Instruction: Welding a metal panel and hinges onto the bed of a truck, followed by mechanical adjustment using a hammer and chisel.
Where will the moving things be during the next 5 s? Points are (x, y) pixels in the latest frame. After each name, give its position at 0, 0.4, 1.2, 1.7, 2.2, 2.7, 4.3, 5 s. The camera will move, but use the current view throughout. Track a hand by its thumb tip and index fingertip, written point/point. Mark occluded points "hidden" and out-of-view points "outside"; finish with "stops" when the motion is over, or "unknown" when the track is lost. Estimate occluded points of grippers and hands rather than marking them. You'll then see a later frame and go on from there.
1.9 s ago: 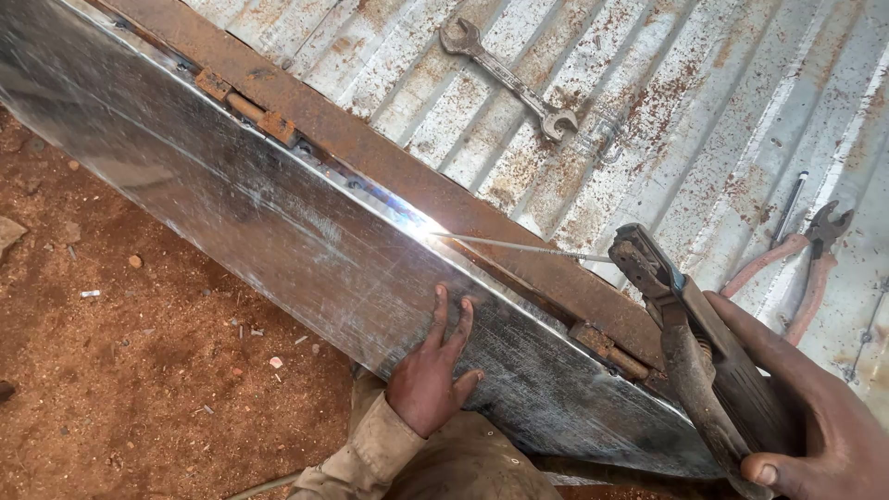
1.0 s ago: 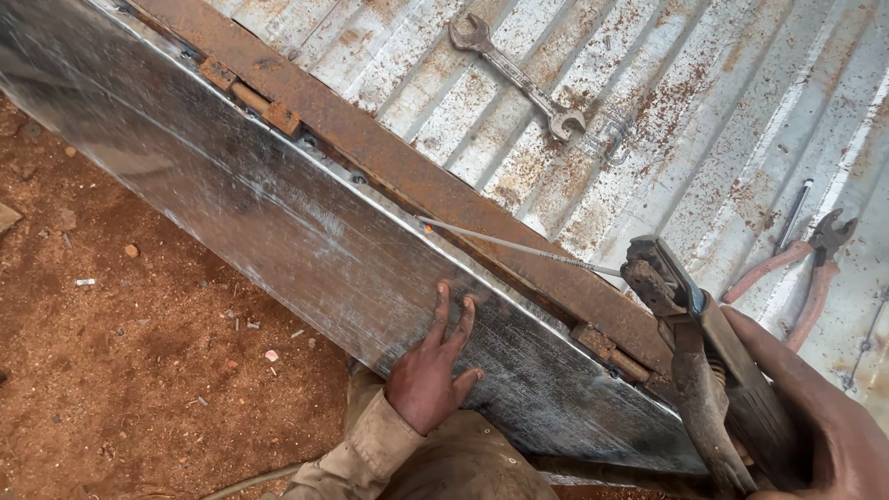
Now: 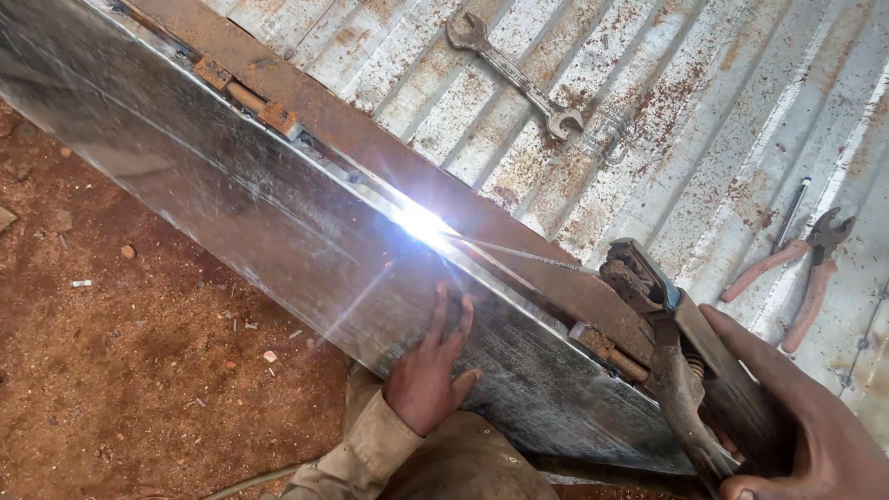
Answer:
welding electrode holder with rod: (697, 357) (694, 356) (701, 360) (699, 359) (696, 360) (692, 356) hidden (735, 417)
left hand: (477, 379)/(463, 295) (477, 379)/(463, 295) (479, 379)/(467, 296) (480, 379)/(468, 297) (479, 380)/(467, 296) (479, 379)/(466, 295) (480, 415)/(479, 328) (483, 410)/(486, 333)

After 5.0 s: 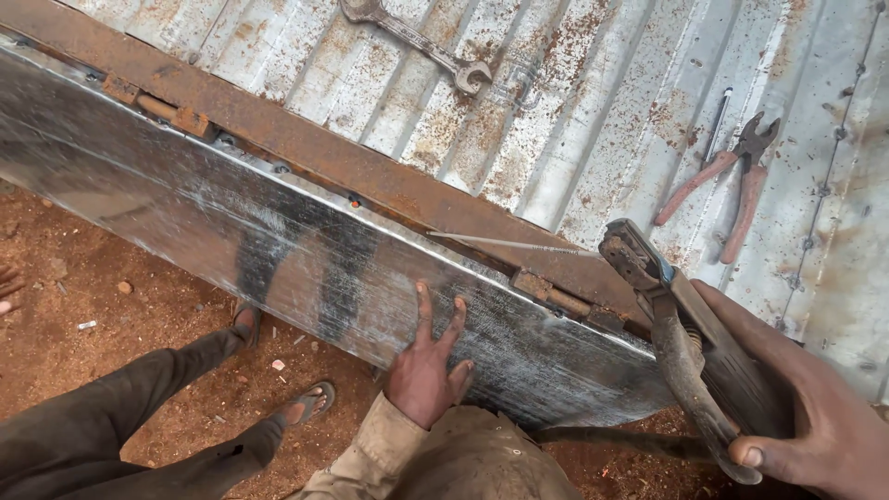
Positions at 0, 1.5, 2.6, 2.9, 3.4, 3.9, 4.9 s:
welding electrode holder with rod: (694, 331) (712, 337) (709, 336) (719, 334) (710, 336) (705, 336) (885, 408)
right hand: (724, 432)/(710, 300) (748, 429)/(722, 306) (740, 426)/(719, 304) (757, 436)/(722, 300) (742, 429)/(722, 305) (733, 425)/(712, 302) outside/(880, 369)

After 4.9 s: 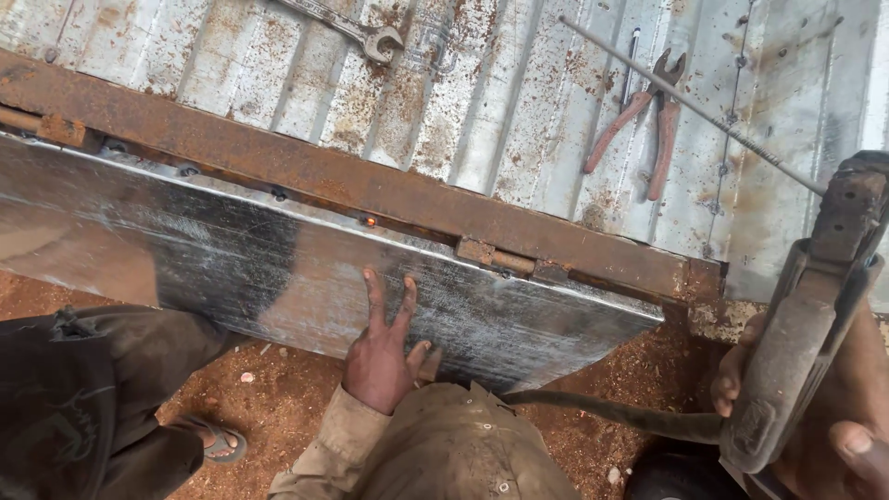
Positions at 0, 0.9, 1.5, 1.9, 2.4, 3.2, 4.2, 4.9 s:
welding electrode holder with rod: (813, 306) (642, 170) (641, 183) (637, 177) stops
small sledgehammer with metal handle: hidden outside outside outside outside (170, 158) (650, 345) hidden
blue chisel: hidden hidden outside outside outside hidden (314, 263) (393, 152)
left hand: (427, 348)/(408, 274) (413, 356)/(403, 274) (389, 341)/(376, 277) outside outside unknown
right hand: (810, 391)/(806, 271) (620, 222)/(648, 173) (614, 274)/(643, 252) (337, 211)/(328, 161) outside (253, 257)/(248, 257) (595, 354)/(647, 249) unknown

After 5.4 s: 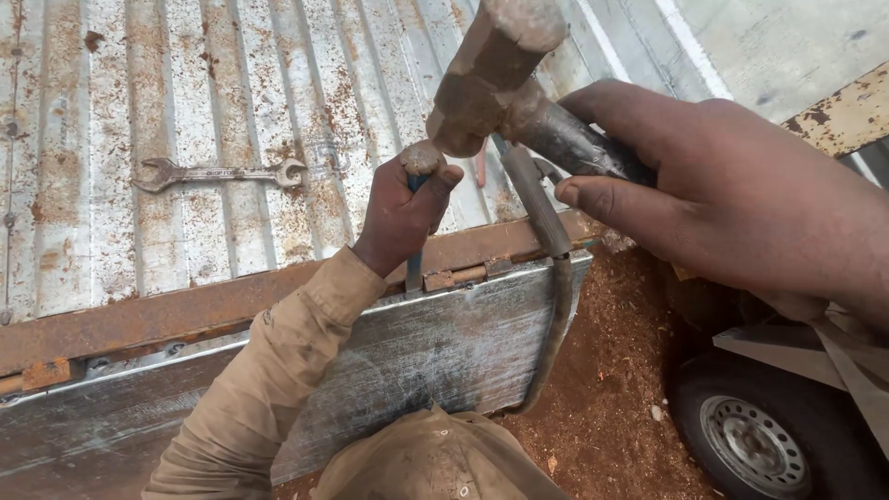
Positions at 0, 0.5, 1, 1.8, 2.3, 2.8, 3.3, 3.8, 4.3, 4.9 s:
small sledgehammer with metal handle: (549, 128) (573, 68) (583, 89) (689, 187) outside outside (823, 474) (688, 379) (820, 259) (638, 231)
blue chisel: (417, 222) (416, 222) (424, 230) (534, 325) (527, 330) (523, 339) (481, 333) (414, 245) (430, 246) (429, 234)
left hand: (458, 170)/(452, 187) (458, 164)/(446, 187) (473, 182)/(459, 204) (560, 315)/(530, 316) (603, 309)/(567, 324) (612, 339)/(574, 349) (567, 326)/(536, 340) (465, 223)/(456, 236) (480, 229)/(466, 250) (473, 232)/(461, 236)
right hand: (568, 208)/(567, 135) (589, 167)/(583, 95) (591, 169)/(609, 126) (677, 257)/(698, 168) (748, 423)/(755, 399) (756, 441)/(777, 421) (753, 470)/(773, 436) (655, 408)/(665, 381) (741, 335)/(757, 268) (622, 300)/(633, 237)

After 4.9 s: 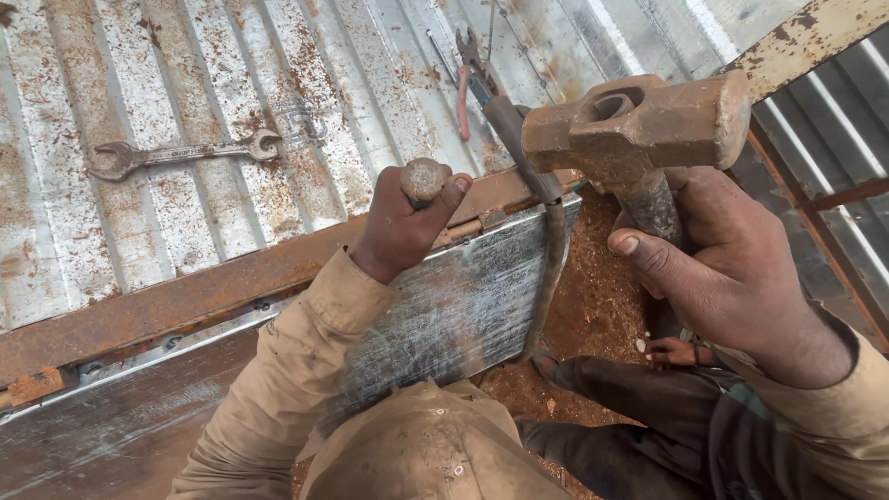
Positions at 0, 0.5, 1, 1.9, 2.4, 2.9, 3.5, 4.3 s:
welding electrode holder with rod: (508, 128) (508, 128) (508, 128) (508, 128) (508, 128) (508, 128) (516, 143) (574, 232)
small sledgehammer with metal handle: (642, 174) (557, 95) (781, 72) (723, 43) (514, 92) (374, 148) (382, 153) (382, 153)
blue chisel: (424, 199) (420, 188) (407, 191) (405, 173) (387, 175) (279, 291) (206, 211) (206, 211)
left hand: (466, 193)/(451, 200) (460, 177)/(449, 200) (447, 168)/(437, 194) (440, 141)/(433, 180) (421, 145)/(415, 183) (308, 223)/(292, 252) (402, 246)/(392, 243) (521, 347)/(498, 315)
right hand: (630, 245)/(635, 181) (562, 174)/(588, 90) (727, 159)/(730, 188) (661, 87)/(670, 155) (514, 161)/(525, 108) (410, 157)/(403, 145) (525, 191)/(546, 154) (600, 261)/(578, 237)

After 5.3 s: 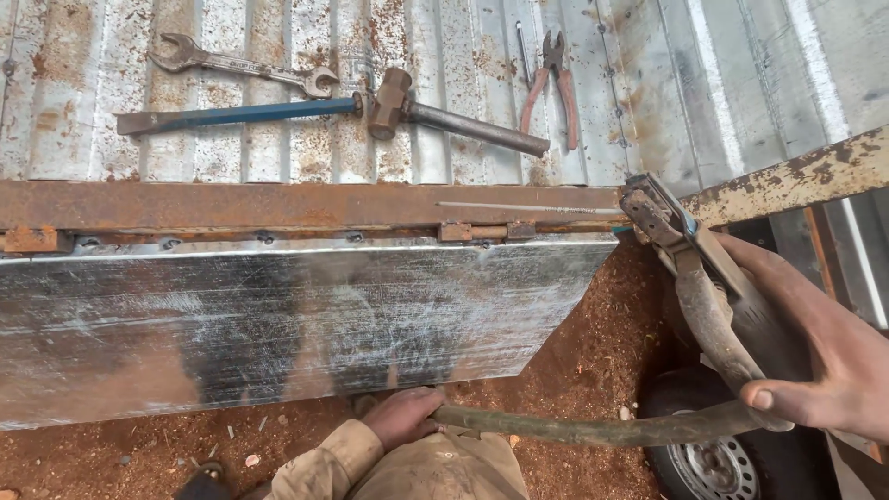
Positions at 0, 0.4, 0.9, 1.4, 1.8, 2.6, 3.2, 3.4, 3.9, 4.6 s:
welding electrode holder with rod: (711, 285) (664, 251) (660, 227) (666, 224) (660, 219) (658, 212) (651, 213) stops
left hand: (444, 429)/(441, 409) (448, 413)/(453, 402) (465, 405)/(465, 395) stops
right hand: (724, 390)/(723, 248) (694, 344)/(669, 218) (684, 306)/(653, 200) (688, 292)/(654, 192) (687, 285)/(652, 191) (684, 274)/(648, 185) (688, 258)/(647, 188) (685, 255)/(647, 187) (682, 250)/(647, 185) (684, 259)/(648, 183)

